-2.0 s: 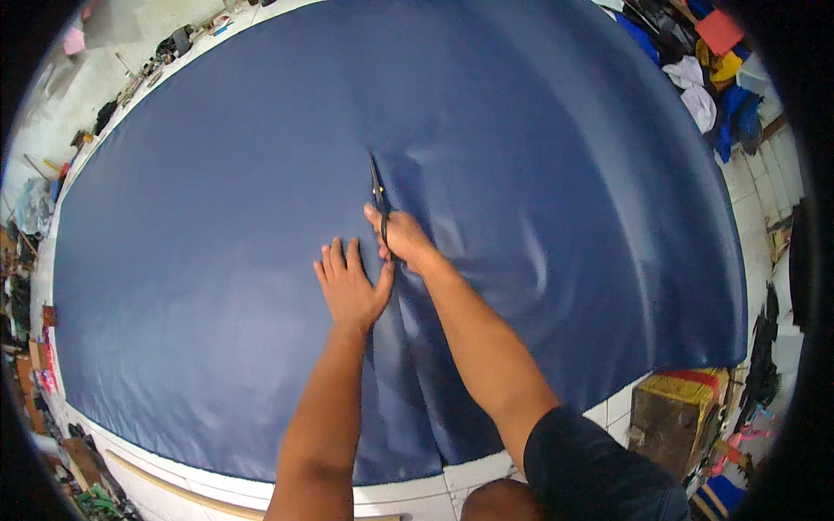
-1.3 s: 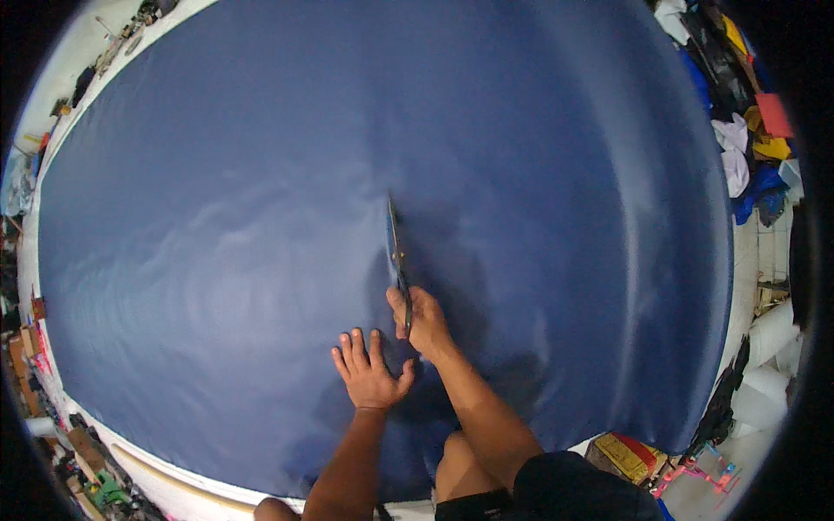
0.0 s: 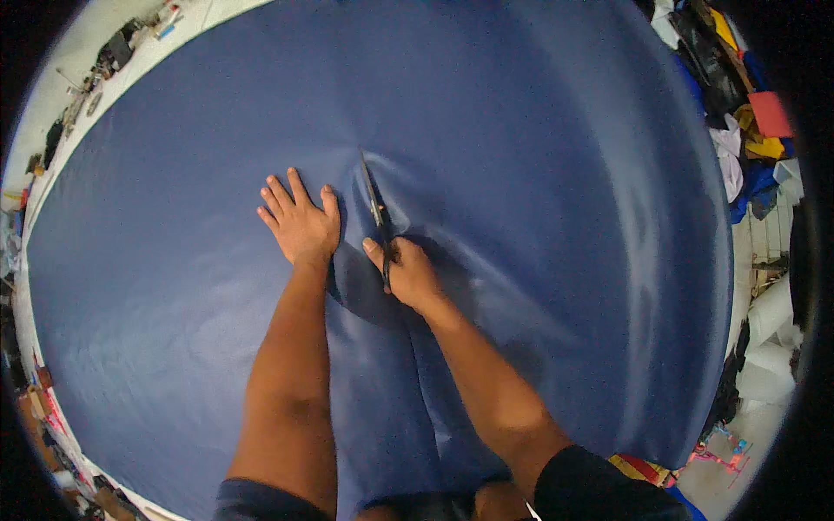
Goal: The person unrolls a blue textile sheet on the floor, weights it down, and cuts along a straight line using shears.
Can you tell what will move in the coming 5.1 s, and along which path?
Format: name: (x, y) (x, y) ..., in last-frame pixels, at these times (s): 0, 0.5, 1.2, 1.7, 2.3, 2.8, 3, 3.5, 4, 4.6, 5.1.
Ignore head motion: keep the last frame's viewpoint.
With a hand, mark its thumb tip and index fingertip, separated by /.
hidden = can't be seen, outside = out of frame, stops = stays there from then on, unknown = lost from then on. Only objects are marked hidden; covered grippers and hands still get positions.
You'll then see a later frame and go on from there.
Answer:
large black shears: (378, 219) (367, 121) (361, 93) outside outside outside (516, 184) (568, 321) hidden outside outside
left hand: (324, 188)/(289, 169) (334, 198)/(298, 177) (336, 205)/(300, 185) (338, 208)/(301, 188) (345, 221)/(307, 198) (342, 218)/(304, 195) (340, 211)/(303, 191) (307, 188)/(280, 176) (344, 490)/(330, 469) outside outside
right hand: (368, 241)/(387, 263) (371, 234)/(387, 253) (370, 215)/(384, 238) (341, 87)/(358, 118) (327, 17)/(339, 40) (359, 40)/(358, 65) (498, 254)/(513, 252) (518, 348)/(544, 338) (539, 391)/(556, 378) (512, 503)/(519, 499) (508, 494)/(512, 487)

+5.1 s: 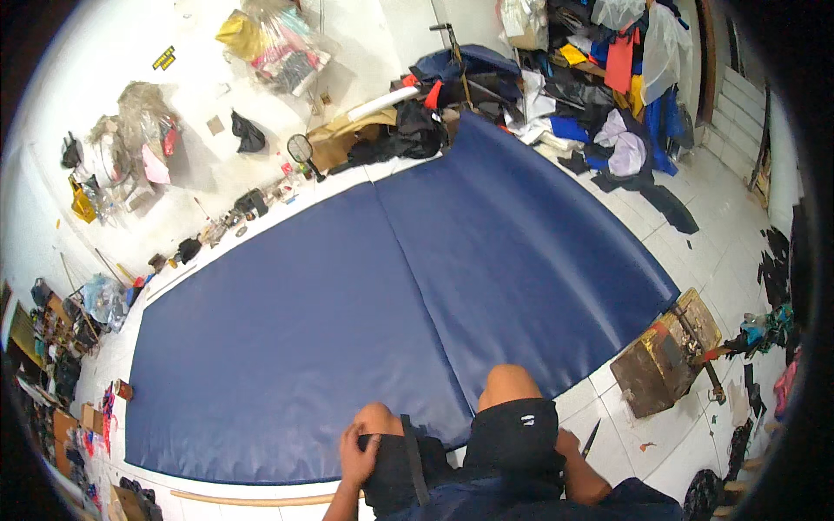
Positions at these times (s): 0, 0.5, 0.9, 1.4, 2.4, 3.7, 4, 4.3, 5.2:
large black shears: (589, 442) (554, 374) (554, 374) hidden hidden hidden hidden hidden hidden
blue textile sheet on a roll: (519, 258) (526, 275) (518, 244) (514, 185) (466, 173) (323, 238) (254, 242) (204, 266) (122, 325)
left hand: (369, 439)/(352, 428) (388, 465)/(372, 458) outside/(392, 517) (477, 179)/(452, 213) (207, 481)/(215, 494) (81, 449)/(86, 456) (67, 415)/(70, 418) (82, 445)/(84, 450) (68, 377)/(69, 376)
right hand: (546, 444)/(550, 441) (503, 398)/(508, 389) (571, 288)/(568, 304) (575, 211)/(569, 220) (490, 198)/(486, 200) (182, 318)/(191, 319) (135, 325)/(142, 323) (117, 336)/(122, 334) (87, 359)/(91, 362)

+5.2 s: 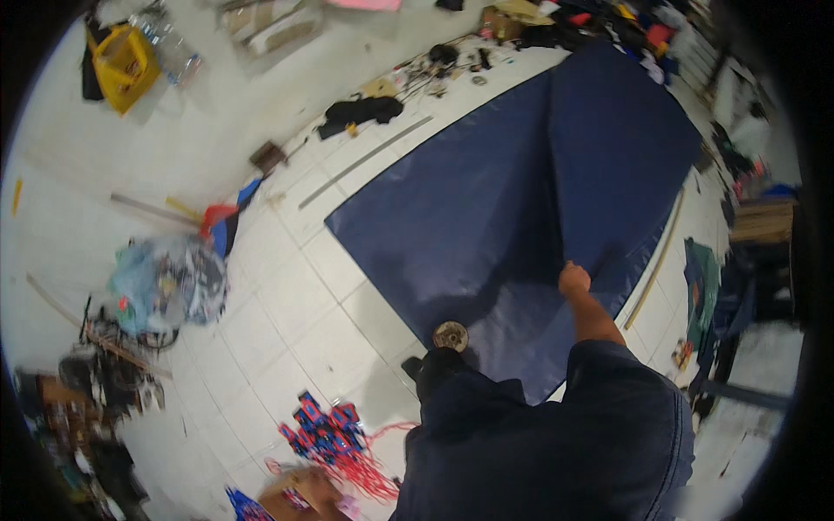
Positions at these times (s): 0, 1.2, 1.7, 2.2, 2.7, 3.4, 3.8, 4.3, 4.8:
blue textile sheet on a roll: (615, 163) (602, 183) (585, 277) (513, 280) (506, 288) (508, 259) (519, 264) (511, 279) (512, 293)
round rusty can weight: (451, 337) (451, 337) (451, 337) (451, 337) (451, 337) (451, 337) (448, 340) (434, 355) (416, 368)
left hand: (325, 472)/(320, 468) (498, 312)/(509, 290) (419, 312)/(429, 309) (391, 324)/(411, 316) (391, 266)/(402, 261) (397, 270)/(402, 262) (398, 272)/(396, 274) stops
right hand: (567, 269)/(569, 269) (614, 380)/(627, 357) (503, 446)/(510, 443) (489, 430)/(494, 427) (487, 387)/(495, 382) (494, 387)/(505, 381) (448, 340)/(460, 336) (429, 355)/(437, 354) (408, 368)/(418, 362)

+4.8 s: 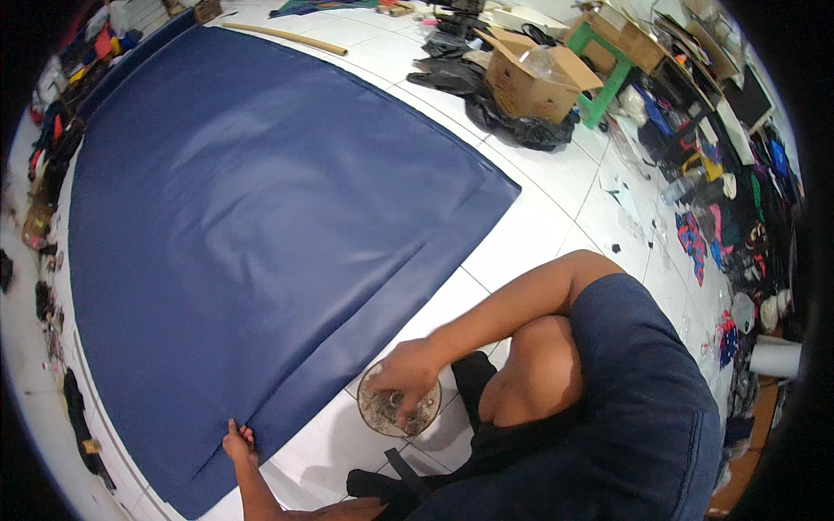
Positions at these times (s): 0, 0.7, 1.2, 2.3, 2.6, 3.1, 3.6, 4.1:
blue textile sheet on a roll: (261, 215) (282, 198) (294, 202) (290, 230) (286, 289) (250, 311) (226, 326) (192, 207)
round rusty can weight: (399, 397) (397, 396) (397, 396) (397, 396) (397, 396) (394, 397) (393, 396) (329, 329)
left hand: (226, 419)/(237, 426) (249, 437)/(255, 449) (250, 447)/(257, 458) (235, 466)/(241, 461) (241, 465)/(248, 471) (251, 460)/(236, 477) (284, 443)/(268, 433) (283, 447)/(267, 438)
right hand: (399, 418)/(385, 393) (432, 251)/(436, 224) (464, 206)/(483, 186) (479, 198)/(499, 180) (475, 200)/(487, 178) (423, 406)/(405, 383) (412, 390)/(413, 371) (343, 331)/(348, 312)

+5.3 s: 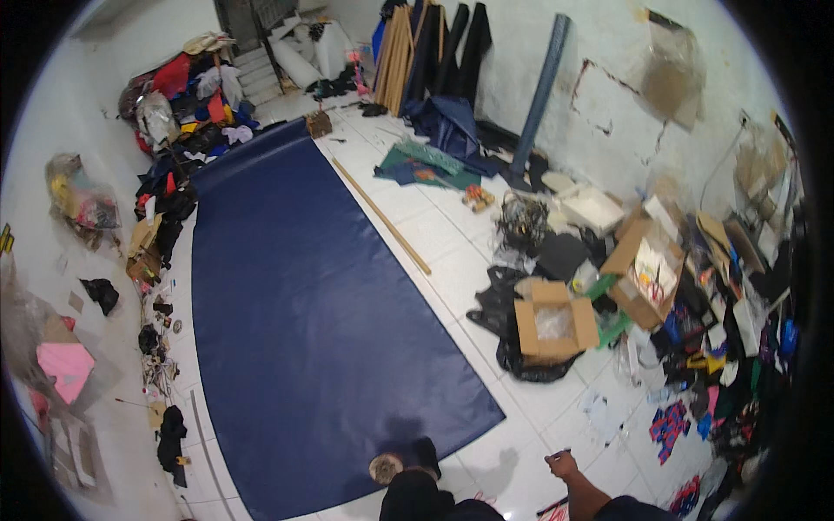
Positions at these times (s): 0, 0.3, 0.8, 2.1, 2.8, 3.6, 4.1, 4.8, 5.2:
left hand: outside (356, 469)/(350, 476) (336, 305)/(333, 313) (350, 181)/(348, 189) (306, 116)/(305, 123) (357, 92)/(360, 96) (396, 147)/(399, 150) (339, 185)/(338, 193) (354, 197)/(367, 200)
right hand: (542, 459)/(549, 461) (533, 440)/(538, 443) (510, 372)/(515, 383) (395, 87)/(396, 90) (321, 22)/(323, 24) (338, 89)/(338, 91) (312, 134)/(313, 136) (324, 155)/(317, 160) (340, 165)/(334, 171)

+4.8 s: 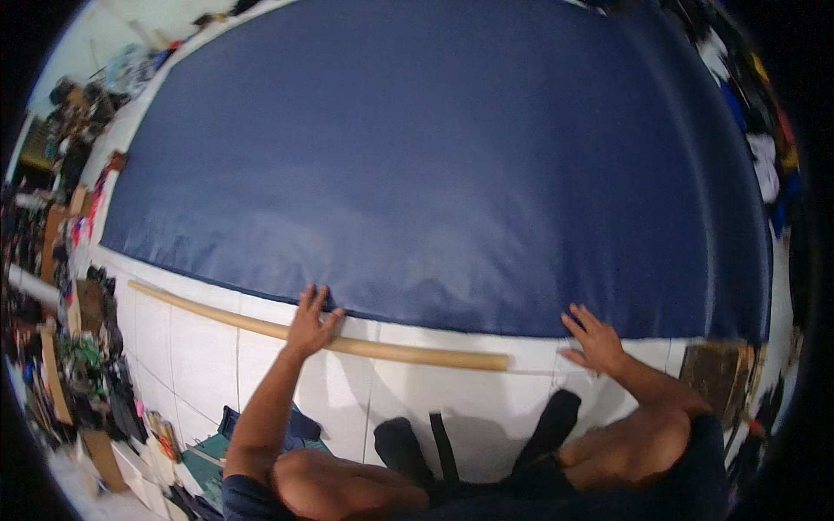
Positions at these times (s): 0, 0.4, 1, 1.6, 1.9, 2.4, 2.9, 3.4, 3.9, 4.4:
long cardboard tube: (306, 337) (272, 332) (273, 260) (308, 122) (412, 91) (590, 145) (326, 133) (206, 298) (241, 335) (271, 341)
left hand: (339, 311)/(321, 289) (288, 319)/(257, 335) (308, 269)/(277, 263) (315, 280)/(282, 270) (309, 285)/(279, 274) (310, 300)/(279, 291) (317, 298)/(283, 290) (281, 311)/(269, 313) (296, 320)/(263, 328) (362, 325)/(370, 304)
right hand: (562, 352)/(566, 317) (443, 375)/(437, 341) (433, 297)/(419, 273) (417, 192)/(422, 170) (505, 203)/(517, 185) (609, 282)/(615, 275) (449, 247)/(461, 217) (345, 323)/(333, 292) (442, 365)/(431, 343) (609, 408)/(617, 412)

